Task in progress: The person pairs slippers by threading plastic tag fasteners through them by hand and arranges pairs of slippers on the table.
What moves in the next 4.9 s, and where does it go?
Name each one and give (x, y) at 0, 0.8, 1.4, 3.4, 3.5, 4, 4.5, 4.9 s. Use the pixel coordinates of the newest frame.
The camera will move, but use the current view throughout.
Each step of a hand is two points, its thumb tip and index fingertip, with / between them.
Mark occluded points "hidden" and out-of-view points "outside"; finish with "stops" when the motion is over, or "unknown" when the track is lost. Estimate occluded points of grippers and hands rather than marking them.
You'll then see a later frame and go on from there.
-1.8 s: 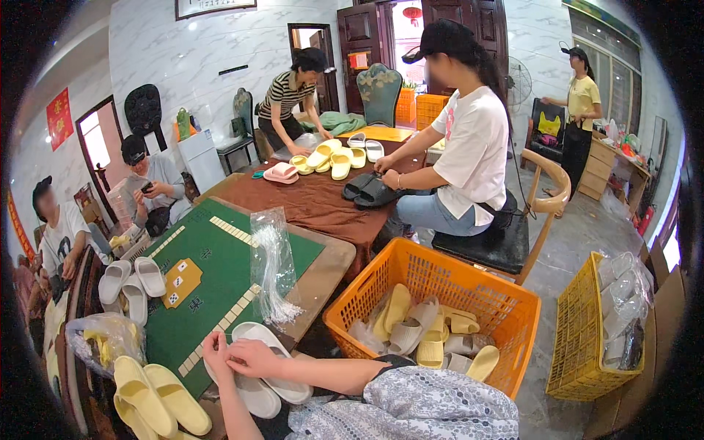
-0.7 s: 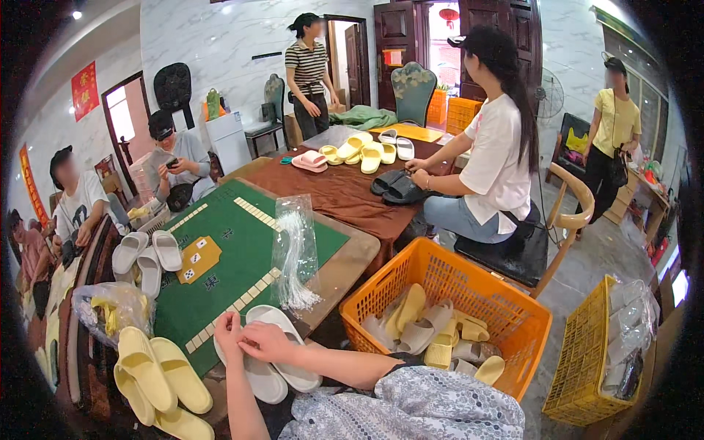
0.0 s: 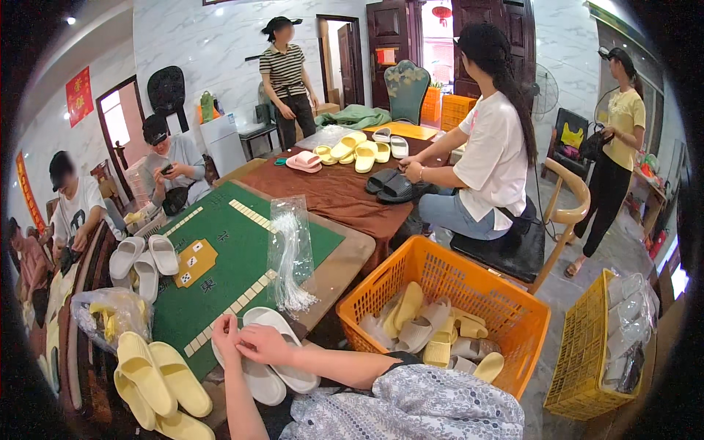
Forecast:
grey slipper: (257, 378) (257, 378) (257, 378) hidden (110, 384) (112, 366) (119, 366) (119, 366)
grey slipper: (284, 351) (284, 351) (284, 351) (130, 352) (130, 356) (150, 356) (178, 346) (178, 345)
left hand: (233, 318)/(232, 319) (231, 318)/(232, 319) (223, 326)/(222, 325) (109, 338)/(98, 333) (116, 350)/(105, 346) (128, 349)/(103, 335) (202, 376)/(187, 355) (221, 370)/(201, 348)

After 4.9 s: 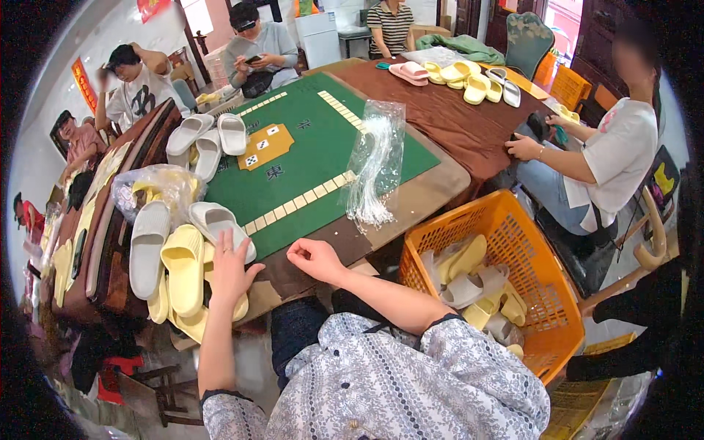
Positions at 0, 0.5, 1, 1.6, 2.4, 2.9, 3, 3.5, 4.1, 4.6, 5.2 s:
light grey ribbed slipper: hidden hidden (459, 293) (459, 290) (271, 276) (274, 281) (277, 286) (262, 285) (280, 264) (282, 267) (273, 265)
light grey ribbed slipper: hidden hidden (487, 281) (485, 290) (321, 253) (317, 265) (322, 271) (346, 276) (307, 241) (299, 240) (299, 240)
left hand: (260, 267)/(246, 239) (295, 266)/(287, 247) (299, 265)/(289, 247) (300, 267)/(290, 248) (304, 262)/(274, 246) (299, 270)/(274, 249) (300, 277)/(281, 253) (244, 296)/(230, 266) (281, 239)/(290, 222) (281, 249)/(282, 233) (311, 268)/(316, 263)
right hand: (291, 255)/(294, 254) (390, 268)/(384, 263) (467, 302)/(466, 307) (462, 284)/(466, 288) (302, 274)/(292, 252) (324, 275)/(324, 243) (331, 278)/(331, 249) (386, 238)/(374, 218) (319, 217)/(306, 215) (369, 196)/(367, 190) (373, 228)/(378, 229)

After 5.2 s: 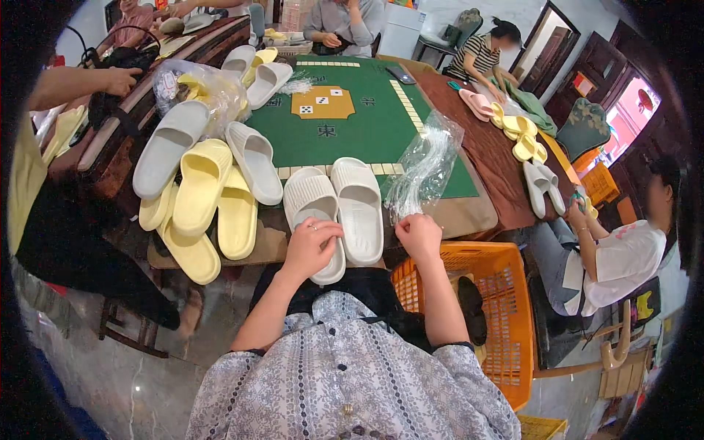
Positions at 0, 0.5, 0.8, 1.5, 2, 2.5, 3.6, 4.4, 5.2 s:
light grey ribbed slipper: (313, 220) (313, 220) (313, 220) (313, 220) (314, 226) (315, 225) (308, 235) stops
light grey ribbed slipper: (359, 211) (359, 211) (359, 211) (359, 211) (359, 211) (359, 211) (359, 211) (360, 228) (356, 227)
thin plastic tag fastener: (398, 223) (383, 236) (360, 250) (327, 256) (328, 214) (322, 191) (329, 166) (352, 179) (340, 169)
left hand: (332, 238)/(339, 234) (338, 243)/(344, 232) (351, 256)/(354, 247) (298, 222)/(306, 221) (304, 178)/(297, 173) (321, 171)/(316, 173) (323, 162)/(321, 161) (354, 182)/(352, 182) (336, 166)/(336, 165)
right hand: (400, 225)/(404, 228) (385, 237)/(390, 239) (362, 257)/(364, 256) (350, 282)/(358, 282) (349, 247)/(355, 250) (325, 215)/(332, 217) (399, 195)/(396, 200) (350, 211)/(346, 219) (342, 226)/(347, 216)

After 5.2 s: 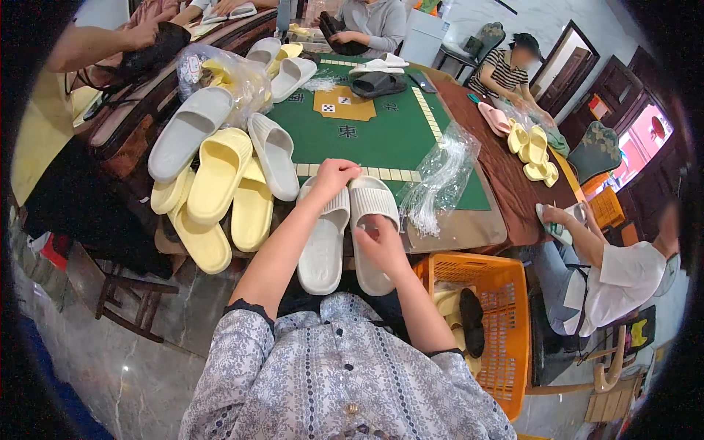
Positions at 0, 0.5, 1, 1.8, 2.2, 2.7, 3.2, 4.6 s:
light grey ribbed slipper: (322, 235) (322, 235) (322, 235) (322, 235) (322, 235) (322, 235) (322, 235) (221, 91)
light grey ribbed slipper: (375, 231) (374, 239) (374, 239) (374, 239) (374, 239) (374, 239) (374, 239) (279, 144)
left hand: (357, 169)/(357, 167) (359, 166)/(360, 166) (353, 163)/(354, 162) (353, 166)/(354, 164) (356, 168)/(356, 165) (357, 176)/(356, 175) (355, 173)/(354, 171) (246, 120)/(255, 90)
right hand: (359, 229)/(364, 219) (358, 182)/(362, 181) (362, 174)/(364, 174) (361, 175)/(363, 175) (362, 175)/(364, 176) (364, 177)/(366, 179) (361, 174)/(364, 176) (361, 196)/(361, 199)

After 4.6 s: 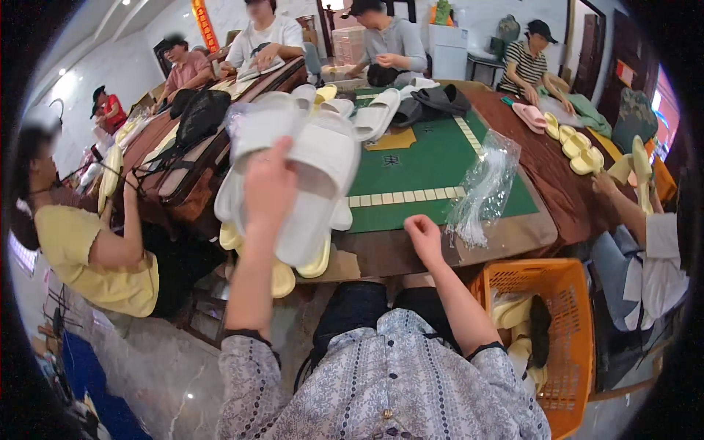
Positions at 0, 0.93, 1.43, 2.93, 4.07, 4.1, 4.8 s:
light grey ribbed slipper: (259, 148) (247, 151) (235, 168) stops
light grey ribbed slipper: (317, 185) (276, 171) (271, 181) stops
pale grey ribbed slipper: (530, 347) (530, 347) (530, 347) (384, 248) (381, 252) (381, 254) (367, 263)
pale grey ribbed slipper: (534, 381) (534, 381) (534, 381) (417, 298) (444, 259) (446, 261) (434, 262)
left hand: (286, 169)/(288, 143) (305, 190)/(301, 159) (385, 265)/(389, 256) (396, 261)/(378, 225) (389, 258)/(368, 235) (389, 260)/(369, 236) (366, 266)/(360, 234)
right hand: (407, 219)/(408, 222) (396, 226)/(396, 228) (538, 297)/(542, 296) (418, 279)/(404, 264) (441, 272)/(445, 245) (443, 272)/(446, 246) (462, 260)/(461, 231)

